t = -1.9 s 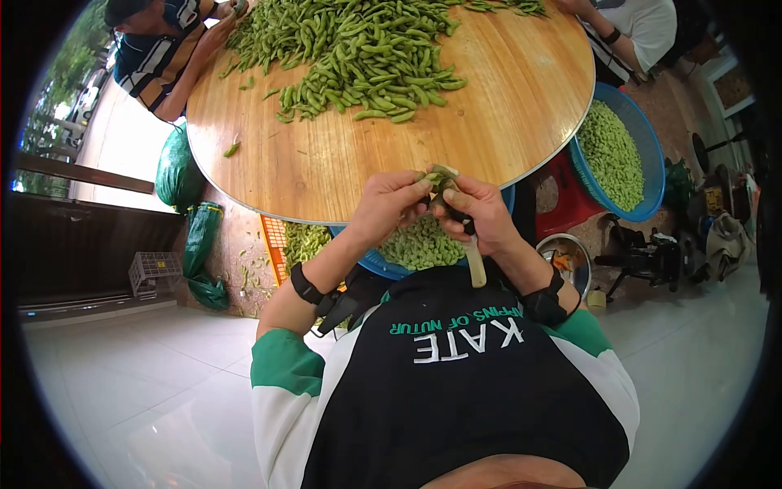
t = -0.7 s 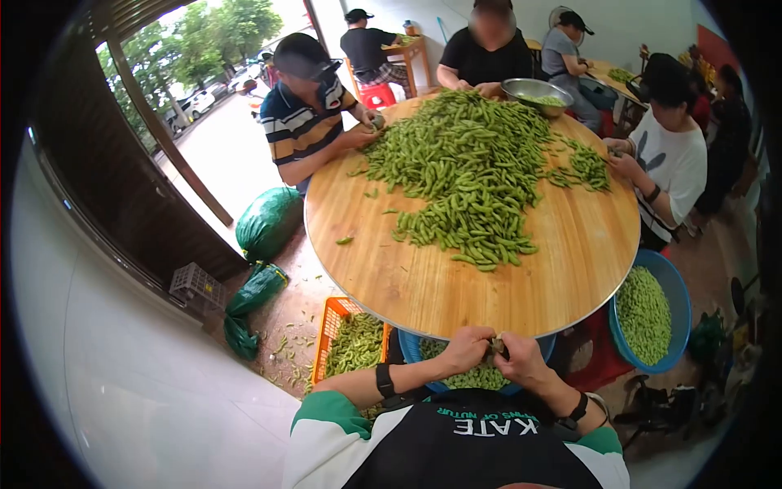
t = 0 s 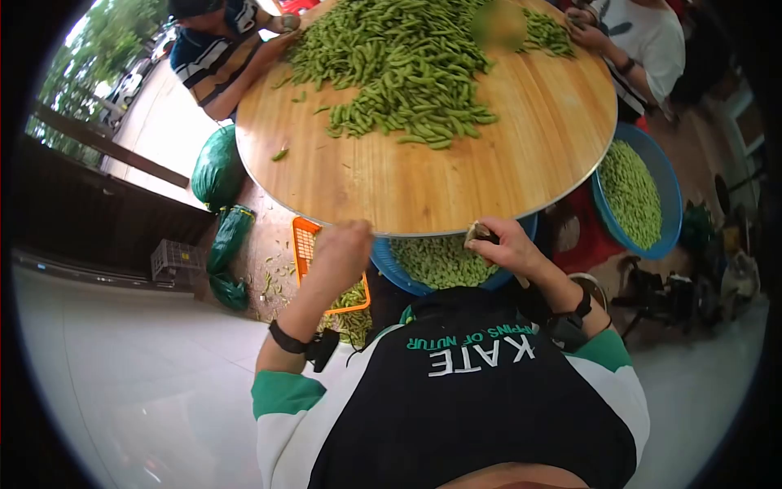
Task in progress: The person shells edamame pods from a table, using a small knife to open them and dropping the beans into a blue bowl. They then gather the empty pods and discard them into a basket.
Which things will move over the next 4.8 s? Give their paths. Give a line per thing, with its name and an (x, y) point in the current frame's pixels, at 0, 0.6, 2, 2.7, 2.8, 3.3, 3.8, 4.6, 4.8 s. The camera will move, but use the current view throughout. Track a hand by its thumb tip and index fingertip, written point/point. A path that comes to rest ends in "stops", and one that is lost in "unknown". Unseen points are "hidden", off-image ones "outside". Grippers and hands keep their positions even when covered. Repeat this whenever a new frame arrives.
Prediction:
small knife with cream and black handle: (499, 247) (502, 260) (492, 255) (490, 207) (491, 209) (487, 217) (490, 222) (474, 245) (484, 244)
green edamame pod: hidden (416, 146) (459, 188) (468, 187) (466, 189) (463, 214) (465, 221) hidden hidden
left hand: (366, 238)/(368, 231) (406, 152)/(403, 145) (453, 200)/(443, 192) (454, 205)/(447, 212) (454, 206)/(449, 206) (450, 215)/(451, 220) (448, 218)/(455, 213) (328, 126)/(324, 121) (323, 98)/(316, 97)
right hand: (472, 247)/(473, 243) (482, 220)/(468, 217) (478, 197)/(461, 189) (468, 202)/(474, 177) (469, 202)/(478, 172) (474, 212)/(472, 198) (481, 220)/(483, 205) (456, 250)/(452, 242) (464, 244)/(459, 239)

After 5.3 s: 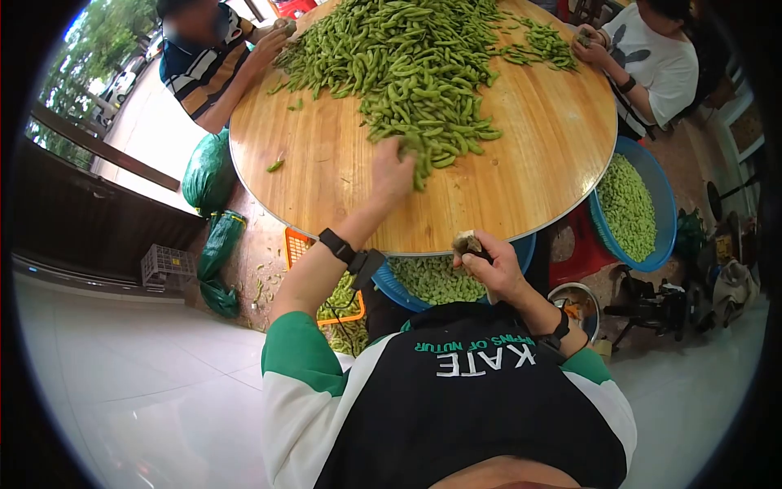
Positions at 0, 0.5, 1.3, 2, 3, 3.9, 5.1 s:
small knife with cream and black handle: (487, 273) (488, 293) (493, 281) (503, 284) (500, 247) (491, 261) (492, 284)
bunch of green edamame pods: (417, 159) (445, 171) stops
green edamame pod: hidden hidden (469, 208) (475, 218) (481, 234) (467, 253) hidden
left hand: (411, 151)/(402, 145) (364, 138)/(361, 128) (459, 218)/(463, 208) (468, 228)/(469, 213) (471, 245)/(468, 245) (464, 266)/(461, 258) (449, 226)/(455, 221)
right hand: (464, 257)/(458, 248) (485, 245)/(470, 242) (485, 232)/(464, 221) (495, 228)/(479, 222) (483, 241)/(492, 222) (476, 261)/(482, 250) (476, 241)/(457, 236)

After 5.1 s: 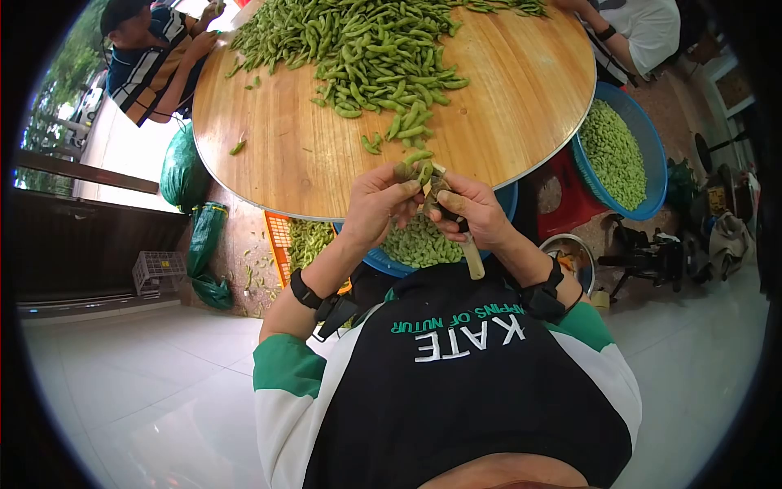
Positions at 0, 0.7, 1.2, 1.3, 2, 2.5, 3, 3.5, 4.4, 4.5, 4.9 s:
small knife with cream and black handle: (468, 241) (477, 247) (480, 246) (480, 235) (454, 231) (458, 229) (452, 240) (450, 247) (436, 246) (432, 246) (422, 251)
green edamame pod: (425, 174) (433, 181) (438, 184) (441, 186) (439, 233) (438, 243) (436, 253) (438, 262) (430, 264) (426, 264) (417, 265)
left hand: (414, 182)/(421, 177) (429, 188)/(429, 175) (429, 193)/(431, 206) (432, 201)/(431, 213) (430, 243)/(434, 241) (384, 203)/(384, 186) (373, 201)/(371, 183) (376, 199)/(376, 181) (405, 234)/(410, 225) (411, 236)/(417, 230) (417, 251)/(423, 242)
right hand: (444, 195)/(424, 191) (456, 189)/(438, 185) (456, 199)/(441, 193) (445, 203)/(438, 190) (447, 231)/(443, 216) (444, 228)/(439, 223) (442, 240)/(428, 234) (439, 252)/(425, 245) (428, 252)/(418, 244) (424, 250)/(415, 241) (415, 248)/(408, 241)

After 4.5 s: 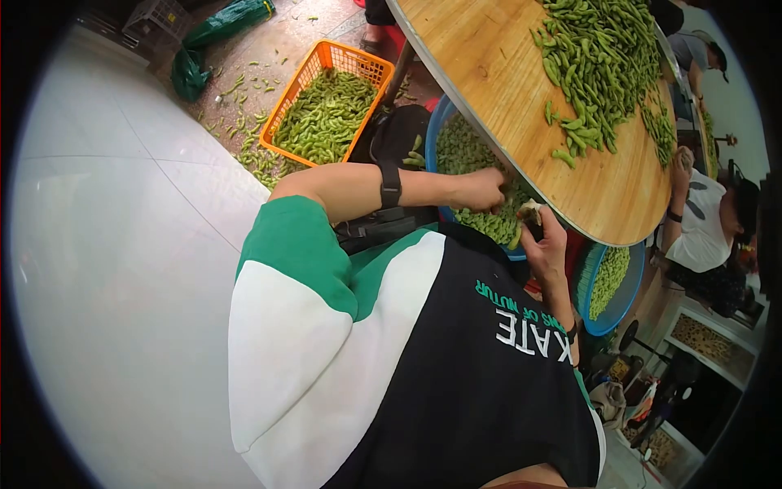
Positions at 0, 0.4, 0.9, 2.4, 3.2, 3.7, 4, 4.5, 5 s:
small knife with cream and black handle: (536, 230) (531, 227) (564, 232) (580, 260) (581, 271) (571, 270) (570, 278) (569, 280) (575, 270)
curved green edamame pod: (565, 156) (565, 156) (565, 156) (574, 192) (578, 198) (557, 198) (552, 204) (564, 202) (561, 198)
left hand: (499, 199)/(503, 199) (520, 222)/(525, 218) (472, 127)/(484, 116) (588, 189)/(591, 192) (593, 205)/(584, 206) (581, 203)/(581, 205) (571, 207)/(576, 210) (584, 216)/(587, 204) (576, 206)/(579, 204)
right hand: (524, 226)/(527, 213) (523, 218)/(530, 210) (549, 222)/(552, 210) (595, 222)/(595, 200) (598, 229)/(596, 212) (577, 227)/(572, 213) (572, 234)/(568, 217) (582, 237)/(577, 218) (586, 230)/(582, 203)

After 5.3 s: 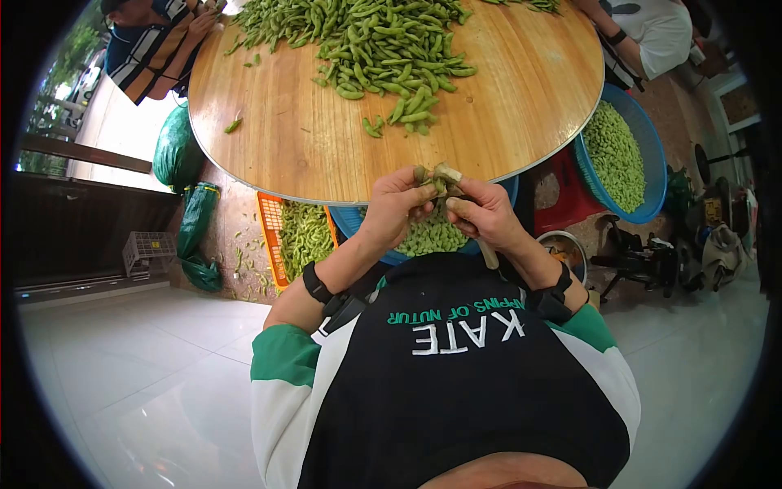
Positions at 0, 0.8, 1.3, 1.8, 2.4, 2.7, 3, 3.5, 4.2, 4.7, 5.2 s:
small knife with cream and black handle: (481, 242) (477, 201) (466, 209) (467, 232) (468, 235) (468, 237) (469, 232) (471, 241) (473, 238) (470, 236) (465, 212)
small green edamame pod: (371, 128) (371, 128) (371, 128) (373, 142) (423, 166) (424, 164) (427, 172) (431, 167) (433, 172) (430, 173) (428, 186)
left hand: (431, 185)/(437, 180) (422, 200)/(423, 199) (375, 136)/(361, 131) (365, 146)/(365, 148) (409, 176)/(414, 169) (416, 172)/(422, 168) (412, 168)/(421, 171) (424, 178)/(419, 161) (428, 176)/(431, 173) (425, 176)/(427, 171) (417, 184)/(421, 181)
right hand: (451, 204)/(436, 179) (451, 200)/(448, 191) (442, 214)/(440, 205) (439, 193)/(422, 181) (441, 193)/(418, 176) (440, 191)/(418, 175) (439, 195)/(419, 173) (445, 182)/(429, 176) (446, 189)/(426, 172) (446, 195)/(426, 179) (437, 200)/(422, 177)

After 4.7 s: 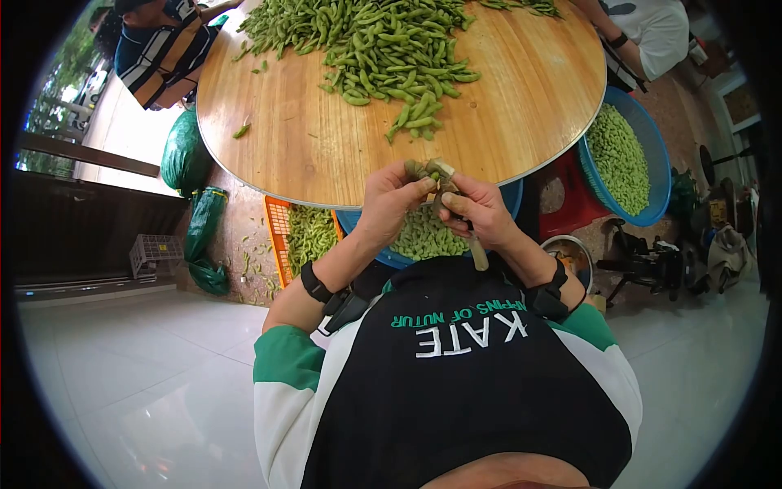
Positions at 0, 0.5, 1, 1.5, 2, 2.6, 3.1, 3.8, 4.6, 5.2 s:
small knife with cream and black handle: (473, 238) (468, 215) (483, 241) (469, 203) (469, 206) (471, 200) (483, 220) (472, 219) (477, 224) (480, 224)
small green edamame pod: (434, 177) (431, 190) (432, 200) (432, 196) (434, 202) (437, 210) hidden hidden hidden hidden
green edamame pod: hidden hidden hidden hidden hidden hidden hidden (405, 134) (427, 162) (429, 165)
left hand: (429, 180)/(431, 175) (422, 188)/(426, 185) (423, 198)/(424, 195) (429, 201)/(431, 204) (440, 220)/(439, 220) (439, 214)/(438, 216) (347, 212)/(338, 211) (402, 142)/(405, 140) (422, 171)/(421, 166) (424, 175)/(420, 174)
right hand: (449, 198)/(431, 183) (441, 204)/(426, 181) (444, 216)/(424, 192) (444, 205)/(438, 184) (445, 211)/(446, 201) (448, 209)/(446, 204) (453, 205)/(445, 198) (450, 174)/(433, 156) (445, 184)/(427, 164) (448, 188)/(429, 166)

